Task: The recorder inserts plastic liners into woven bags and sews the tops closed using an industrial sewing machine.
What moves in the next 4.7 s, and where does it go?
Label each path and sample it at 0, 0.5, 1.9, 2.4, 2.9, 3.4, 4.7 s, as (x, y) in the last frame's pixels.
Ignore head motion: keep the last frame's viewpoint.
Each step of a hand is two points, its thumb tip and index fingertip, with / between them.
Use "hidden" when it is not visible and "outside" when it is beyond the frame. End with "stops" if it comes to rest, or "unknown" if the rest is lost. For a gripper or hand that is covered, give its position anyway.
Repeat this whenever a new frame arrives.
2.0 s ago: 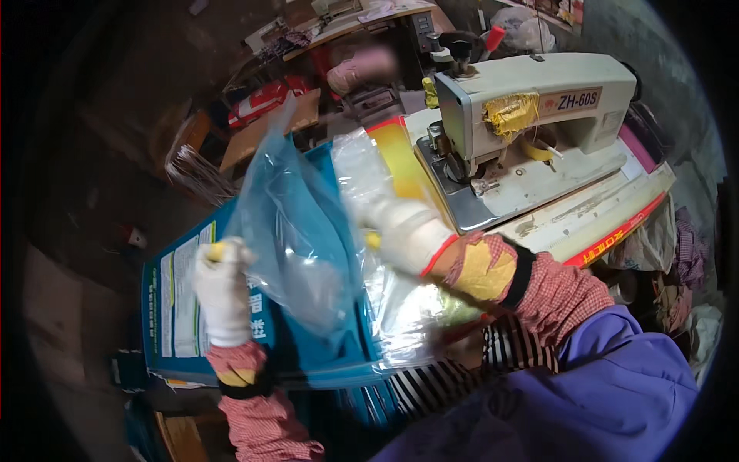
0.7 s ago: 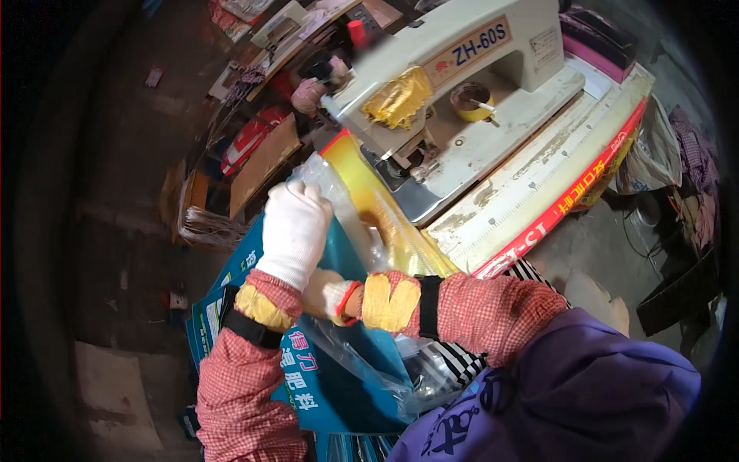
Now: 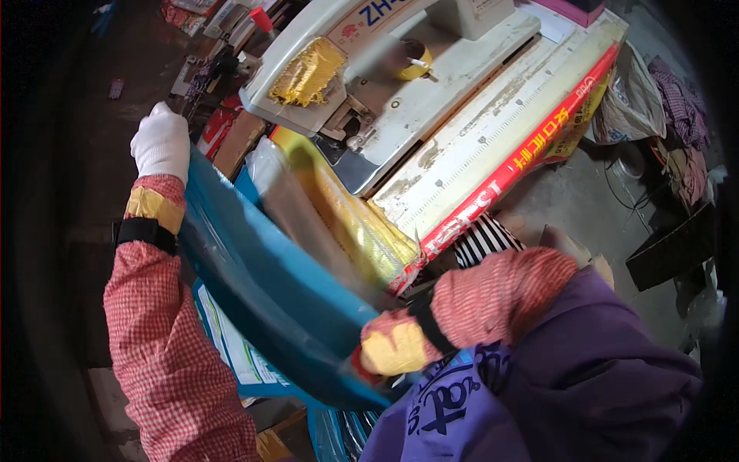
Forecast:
teal woven fertilizer bag: (271, 289) (309, 292) (379, 273) (371, 263) (336, 230) (319, 190) (309, 235)
clear plastic liner: (266, 289) (317, 257) (368, 226) (362, 206) (386, 206) (342, 195) (350, 203)
left hand: (165, 124)/(160, 121) (187, 118)/(188, 118) (315, 156)/(322, 150) (302, 139)/(303, 133) (313, 170)/(303, 168) (368, 258)/(327, 250) (429, 368)/(420, 368)
right hand: (379, 308)/(389, 301) (372, 248)/(372, 202) (478, 256)/(474, 258) (436, 249)/(454, 250) (393, 172)/(384, 164) (361, 163)/(362, 166) (366, 271)/(363, 261)

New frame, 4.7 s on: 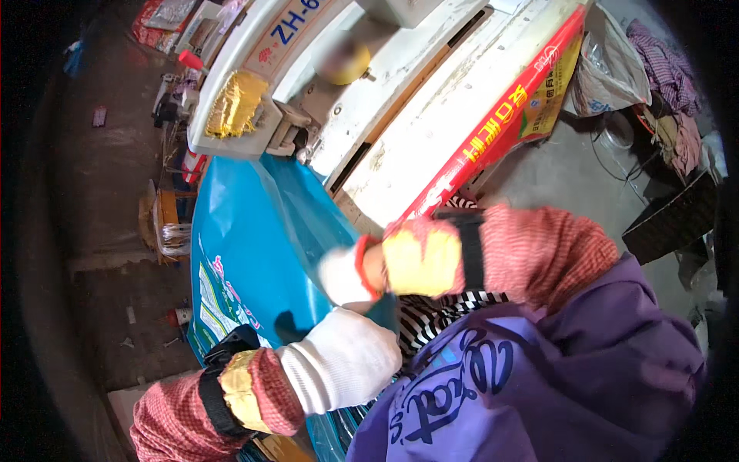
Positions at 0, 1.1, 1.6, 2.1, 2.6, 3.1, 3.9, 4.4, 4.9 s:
teal woven fertilizer bag: (260, 254) (226, 233) (236, 250) (242, 258) (253, 213) (216, 223) (193, 224) (187, 206) (242, 291)
clear plastic liner: (294, 219) (269, 200) (263, 197) (274, 234) (254, 201) (246, 179) (189, 220) hidden hidden
left hand: (377, 372)/(368, 371) (325, 310)/(309, 301) (361, 328)/(351, 326) (340, 369)/(330, 363) (270, 281)/(266, 257) (344, 268)/(338, 266) (146, 349)/(135, 347) (189, 298)/(177, 286) (253, 367)/(235, 362)
right hand: (323, 279)/(321, 269) (291, 192)/(299, 198) (290, 210)/(297, 213) (295, 223)/(303, 223) (344, 197)/(333, 205) (311, 192)/(319, 188) (274, 192)/(276, 188) (232, 200)/(228, 185) (352, 217)/(342, 214)

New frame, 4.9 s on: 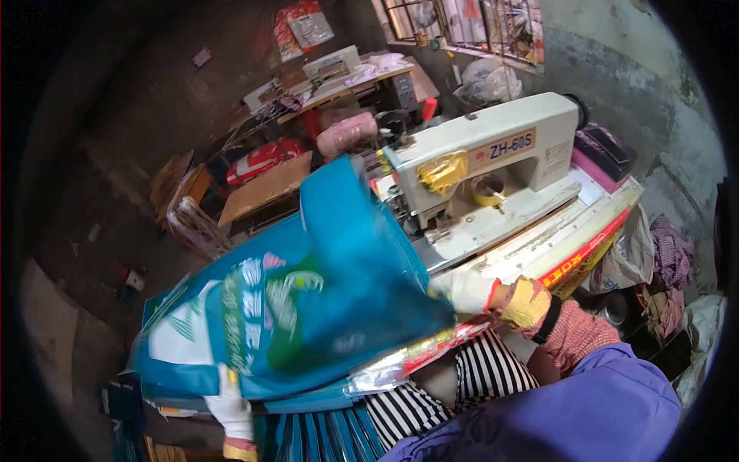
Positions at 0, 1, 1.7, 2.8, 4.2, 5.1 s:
teal woven fertilizer bag: (294, 306) (288, 347) (323, 349) (322, 380) outside outside
clear plastic liner: hidden (411, 332) (413, 304) hidden hidden hidden
left hand: (232, 380)/(218, 363) (190, 390)/(189, 392) (374, 245)/(365, 264) outside outside outside
right hand: (443, 300)/(431, 295) (401, 268)/(396, 257) (401, 368)/(395, 340) (417, 302)/(401, 287) (299, 426)/(299, 424) (350, 410)/(350, 402)

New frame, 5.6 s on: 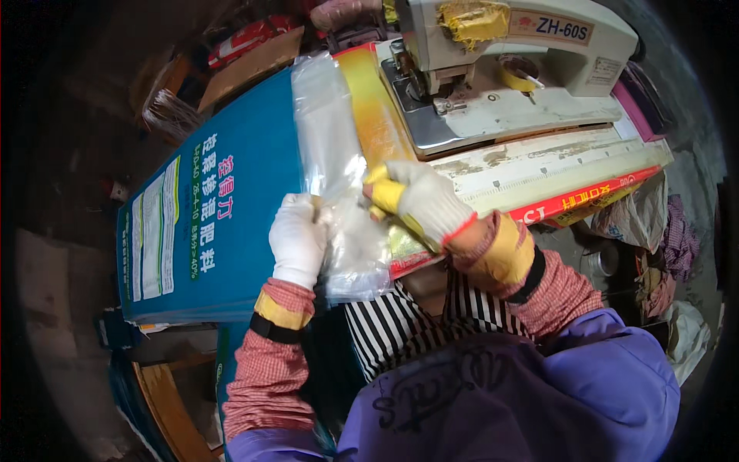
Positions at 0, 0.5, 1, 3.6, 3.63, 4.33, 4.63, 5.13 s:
teal woven fertilizer bag: (214, 214) (214, 214) (214, 214) (228, 224) (233, 217) (286, 234) (282, 235) (305, 276)
clear plastic liner: (335, 179) (307, 139) (333, 151) (245, 228) (241, 225) (323, 181) (326, 175) (317, 181)
left hand: (325, 216)/(312, 205) (267, 189)/(271, 198) (317, 217)/(316, 223) outside outside outside outside (348, 45)/(343, 45)
right hand: (370, 193)/(366, 197) (337, 202)/(354, 195) (315, 141)/(321, 155) (269, 317)/(272, 312) (283, 334)/(286, 329) (448, 202)/(460, 155) (422, 198)/(412, 206) (418, 213)/(417, 206)

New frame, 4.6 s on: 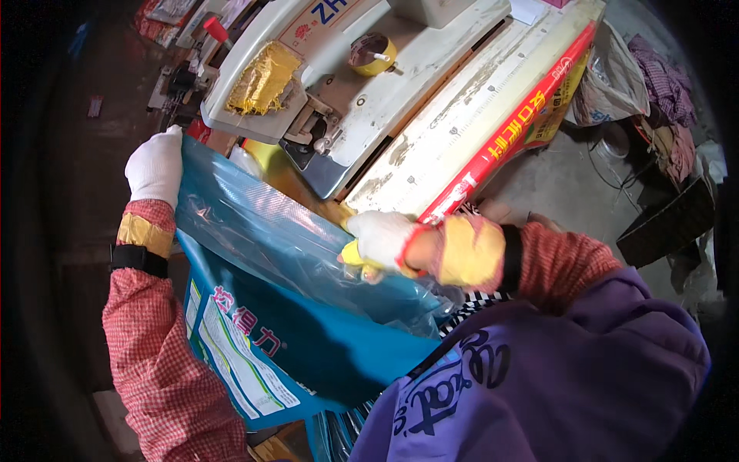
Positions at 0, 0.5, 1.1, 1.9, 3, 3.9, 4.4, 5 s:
teal woven fertilizer bag: (289, 306) (323, 318) (356, 296) (292, 250) (273, 224) (277, 250) (239, 244) (224, 233)
clear plastic liner: (294, 243) (292, 243) (354, 229) (289, 178) (291, 219) (333, 218) (290, 182) (273, 190)
left hand: (168, 140)/(170, 137) (235, 143)/(234, 143) (286, 157)/(291, 147) (217, 121)/(208, 115) (310, 397)/(266, 384) (410, 379)/(398, 375) (373, 345)/(359, 350) (387, 315)/(366, 309)
right hand: (340, 247)/(344, 252) (326, 274)/(331, 262) (458, 261)/(442, 236) (327, 177)/(330, 176) (329, 192)/(340, 189) (325, 203)/(327, 189) (316, 204)/(328, 195) (299, 208)/(306, 206)

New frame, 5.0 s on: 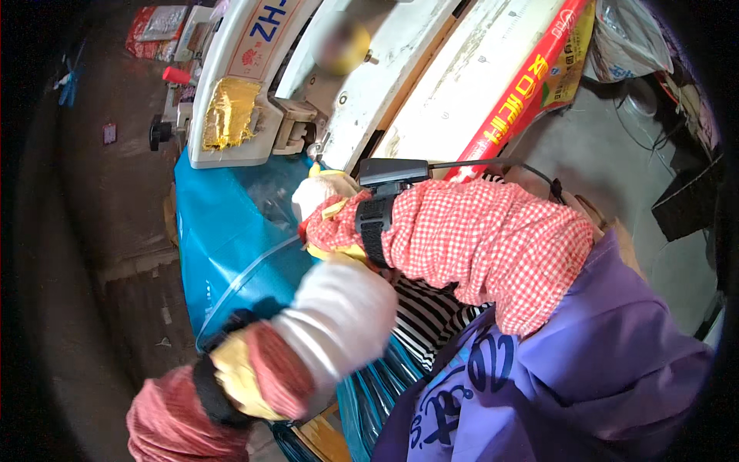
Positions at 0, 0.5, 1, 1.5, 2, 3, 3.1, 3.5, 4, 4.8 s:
teal woven fertilizer bag: (237, 248) (257, 219) (248, 232) (232, 230) (213, 256) (207, 289) (251, 299) (314, 312) (288, 321) (272, 351)
clear plastic liner: (275, 202) (271, 192) (269, 225) (277, 174) (218, 244) (325, 245) (334, 245) (363, 245) hidden hidden
left hand: (379, 319)/(360, 313) (395, 302)/(387, 292) (279, 314)/(281, 307) (327, 198)/(328, 196) (225, 325)/(218, 319) (243, 363)/(222, 353) (305, 364)/(295, 351) (286, 381)/(282, 376) (393, 374)/(364, 382) (385, 390)/(386, 381)
right hand: (311, 208)/(318, 205) (333, 218)/(331, 212) (328, 213)/(334, 208) (334, 182)/(329, 175) (295, 179)/(295, 176) (287, 172)/(271, 160) (314, 211)/(300, 212) (377, 309)/(368, 295) (325, 254)/(325, 273) (306, 326)/(309, 325)

